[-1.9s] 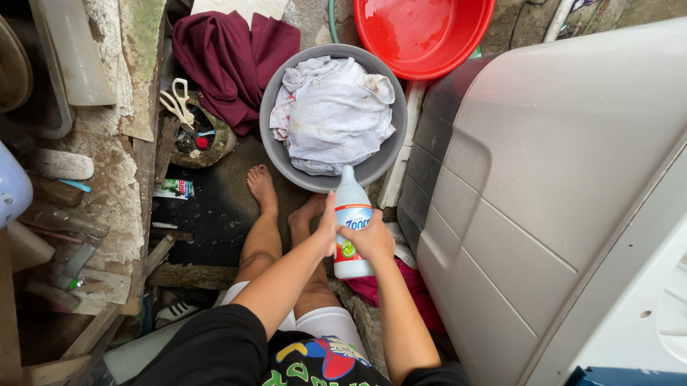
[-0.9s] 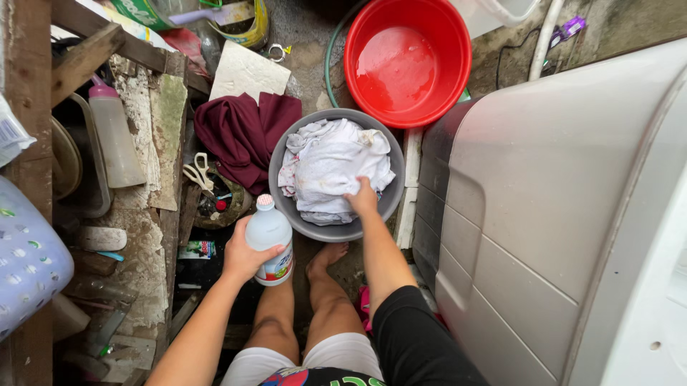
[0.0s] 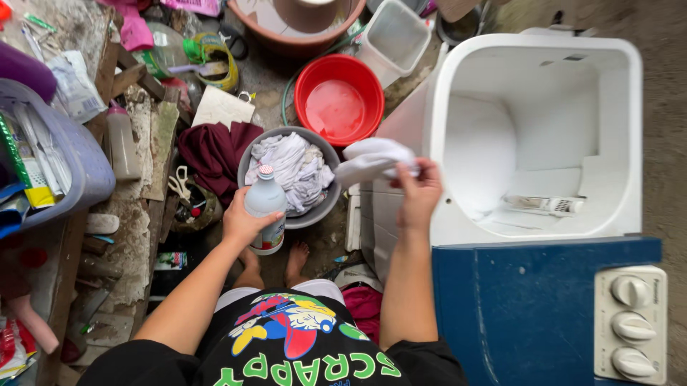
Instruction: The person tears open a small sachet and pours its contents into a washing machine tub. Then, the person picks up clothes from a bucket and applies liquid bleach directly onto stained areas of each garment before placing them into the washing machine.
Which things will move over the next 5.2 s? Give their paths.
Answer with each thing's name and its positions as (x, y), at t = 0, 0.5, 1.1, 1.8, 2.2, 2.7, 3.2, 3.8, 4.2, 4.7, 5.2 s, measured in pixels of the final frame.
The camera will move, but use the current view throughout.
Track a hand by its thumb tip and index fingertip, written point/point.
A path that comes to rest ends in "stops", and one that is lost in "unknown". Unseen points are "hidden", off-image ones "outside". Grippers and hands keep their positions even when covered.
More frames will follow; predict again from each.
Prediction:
white Zonrox bleach bottle: (266, 211) (281, 211) (309, 245) (308, 233) (308, 231) (310, 237) (313, 242) (310, 243) (318, 241) (304, 251) (299, 243)
white garment: (375, 160) (458, 139) hidden hidden hidden hidden hidden hidden hidden hidden hidden
left hand: (280, 215)/(252, 189) (293, 214)/(263, 193) (304, 227)/(295, 230) (289, 217)/(302, 225) (288, 217)/(301, 225) (287, 225)/(300, 230) (293, 230)/(305, 234) (289, 231)/(303, 234) (299, 226)/(311, 234) (282, 239)/(295, 241) (277, 233)/(290, 236)
right hand: (403, 165)/(413, 161) (386, 164)/(405, 138) (304, 246)/(314, 233) (296, 228)/(310, 224) (296, 227)/(311, 222) (297, 234)/(314, 228) (299, 238)/(316, 233) (297, 241)/(315, 234) (305, 237)/(322, 232) (291, 249)/(309, 241) (284, 242)/(304, 233)

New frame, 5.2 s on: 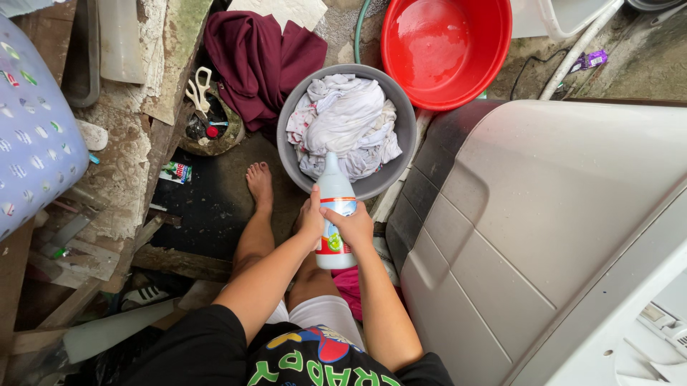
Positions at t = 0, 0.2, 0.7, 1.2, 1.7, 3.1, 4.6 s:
white Zonrox bleach bottle: (335, 214) (345, 209) (361, 201) (362, 200) (354, 200) (369, 200) (328, 229)
left hand: (313, 188)/(323, 196) (324, 180)/(336, 189) (344, 170)/(354, 182) (343, 169)/(353, 180) (332, 170)/(345, 179) (355, 169)/(359, 182) (309, 199)/(322, 211)
right hand: (323, 210)/(346, 205) (333, 203)/(357, 201) (352, 193)/(374, 194) (352, 193)/(373, 194) (344, 195)/(368, 193) (364, 192)/(383, 195) (319, 221)/(342, 223)

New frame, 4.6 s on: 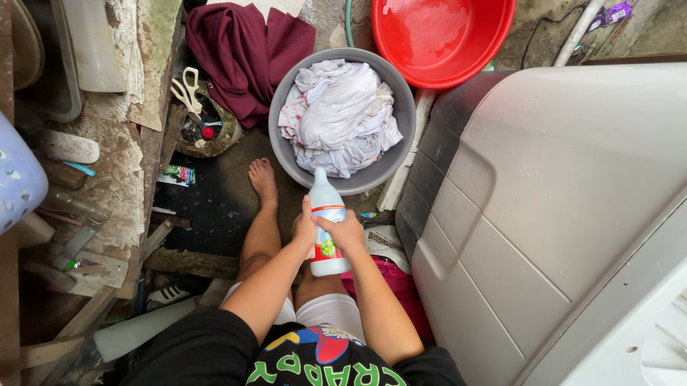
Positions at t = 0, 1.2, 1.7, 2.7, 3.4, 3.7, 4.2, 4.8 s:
white Zonrox bleach bottle: (326, 226) (270, 203) (274, 209) (325, 230) (333, 235) (332, 235) (332, 239) (332, 242)
white garment: (338, 108) (330, 113) (378, 148) outside hidden hidden hidden hidden
left hand: (304, 198)/(321, 208) (278, 203)/(254, 180) (283, 210)/(257, 182) (339, 235)/(314, 207) (335, 215)/(328, 221) (331, 213)/(327, 218) (332, 216)/(331, 222) (335, 219)/(330, 230)
right hand: (314, 219)/(340, 218) (311, 123)/(356, 119) (393, 172)/(406, 150) (415, 239)/(449, 215) (326, 234)/(341, 230) (323, 234)/(343, 228) (324, 237)/(339, 234) (327, 238)/(334, 238)

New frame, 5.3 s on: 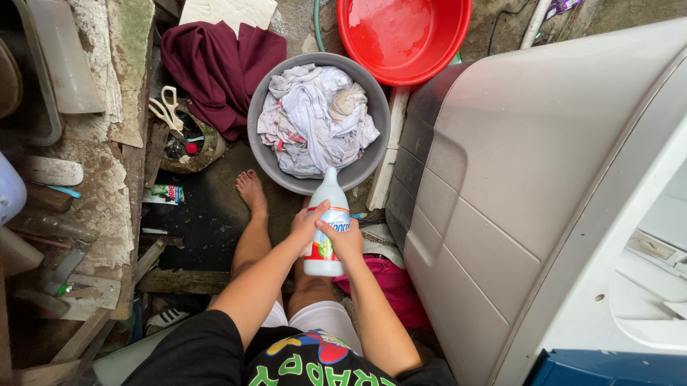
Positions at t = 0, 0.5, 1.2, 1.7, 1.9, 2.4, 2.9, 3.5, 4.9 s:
white Zonrox bleach bottle: (326, 226) (327, 214) (327, 217) (331, 214) (326, 211) (258, 211) (269, 222) (297, 229) (295, 221)
white garment: (312, 115) (312, 115) (312, 115) (312, 115) (312, 115) (316, 139) (377, 151) outside hidden
gray garment: hidden hidden hidden hidden hidden (329, 176) (329, 176) (329, 176) outside
left hand: (326, 202)/(329, 213) (324, 190)/(328, 200) (328, 193)/(328, 206) (337, 189)/(334, 201) (329, 189)/(334, 198) (264, 206)/(250, 192) (277, 219)/(261, 197) (305, 225)/(290, 204) (306, 220)/(288, 195)
right hand: (319, 222)/(339, 221) (317, 212)/(341, 210) (320, 213)/(340, 214) (326, 206)/(335, 209) (318, 209)/(343, 209) (318, 180)/(339, 153) (390, 150)/(392, 139) (610, 257)/(638, 232) outside

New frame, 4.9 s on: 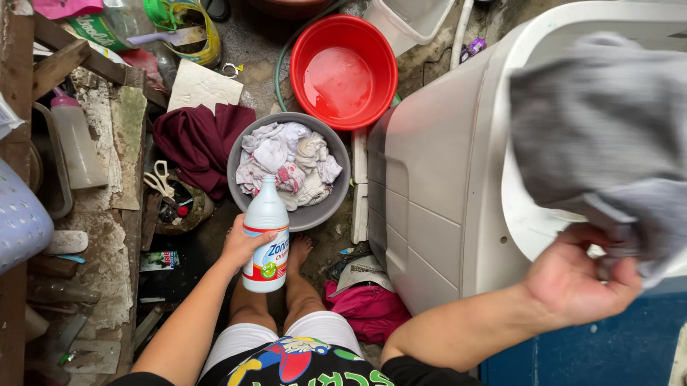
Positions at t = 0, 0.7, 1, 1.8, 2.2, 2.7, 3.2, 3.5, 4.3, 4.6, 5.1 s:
white Zonrox bleach bottle: (265, 238) (269, 235) (264, 230) (255, 237) (252, 237) (251, 238) (256, 245) (260, 238) (263, 242) (301, 252) (296, 249)
stained beige garment: (311, 149) (311, 149) (315, 138) (327, 189) (324, 187) (296, 174) (295, 169) (310, 187) (265, 140) stops
left hand: (274, 234)/(257, 217) (276, 227)/(264, 217) (270, 223)/(258, 214) (260, 231)/(246, 222) (258, 231)/(243, 220) (256, 232)/(241, 223) (263, 239)/(248, 228) (263, 232)/(249, 223) (266, 235)/(255, 226) (297, 235)/(297, 239) (280, 227)/(295, 239)
right hand: (630, 257)/(635, 236) (303, 155)/(310, 146) (307, 152)/(316, 146) (355, 173)/(356, 174) (349, 170)/(347, 173) (347, 183)/(346, 185) (363, 197)/(361, 197) (340, 177)/(339, 179) (289, 239)/(299, 213) (293, 241)/(310, 234) (283, 246)/(310, 232)

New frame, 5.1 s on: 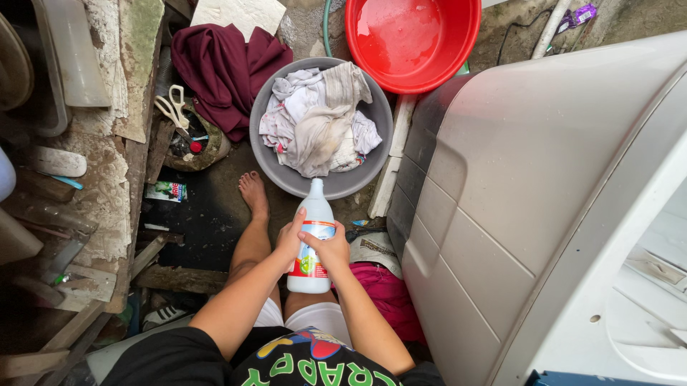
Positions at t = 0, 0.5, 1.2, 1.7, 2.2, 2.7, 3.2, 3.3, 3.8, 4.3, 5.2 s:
white Zonrox bleach bottle: (312, 239) (308, 242) (310, 239) (314, 241) (317, 236) (323, 225) (323, 222) (323, 222) (322, 231) (327, 234) (339, 217)
left hand: (300, 211)/(312, 225) (291, 213)/(307, 227) (294, 210)/(310, 225) (300, 211)/(315, 224) (303, 205)/(312, 211) (310, 196)/(318, 204) (306, 195)/(321, 205) (306, 195)/(320, 206) (306, 203)/(315, 207) (311, 204)/(319, 215) (328, 188)/(334, 204)
right hand: (301, 235)/(331, 223) (295, 238)/(328, 225) (298, 234)/(331, 223) (304, 234)/(334, 227) (307, 231)/(339, 223) (313, 221)/(347, 212) (312, 219)/(344, 209) (311, 220)/(344, 208) (313, 227)/(344, 217) (318, 230)/(347, 222) (333, 212)/(358, 207)

